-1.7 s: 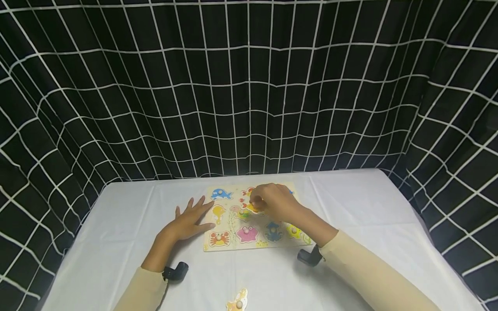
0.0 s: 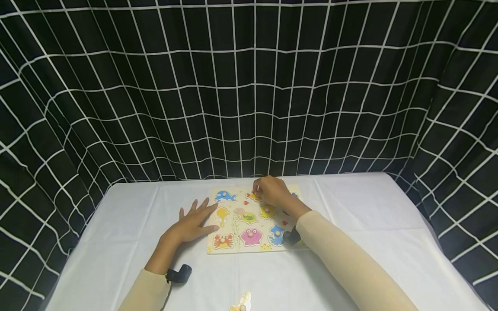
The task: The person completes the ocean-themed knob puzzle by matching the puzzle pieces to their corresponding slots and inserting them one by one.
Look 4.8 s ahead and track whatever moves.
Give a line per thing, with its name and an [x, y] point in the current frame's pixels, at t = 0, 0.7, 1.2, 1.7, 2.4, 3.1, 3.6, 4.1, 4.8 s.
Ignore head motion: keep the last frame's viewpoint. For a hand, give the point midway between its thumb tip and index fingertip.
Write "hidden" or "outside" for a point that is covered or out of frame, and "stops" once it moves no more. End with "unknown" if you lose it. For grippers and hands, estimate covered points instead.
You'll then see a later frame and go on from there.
yellow seahorse puzzle piece: [242, 305] [242, 305] [242, 305] [242, 305] [242, 305] outside outside [235, 284] [235, 243]
right hand: [265, 190] [265, 188] [259, 196] [256, 228] [249, 293] [254, 300] [257, 299] [253, 272] [252, 241]

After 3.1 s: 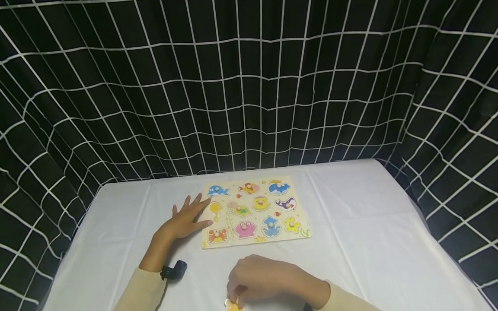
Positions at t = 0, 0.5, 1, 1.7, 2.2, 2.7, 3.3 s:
yellow seahorse puzzle piece: [234, 303] [237, 304] [230, 277] [228, 237] [223, 214] [218, 211] hidden
right hand: [249, 290] [252, 289] [247, 264] [244, 234] [236, 209] [231, 203] unknown

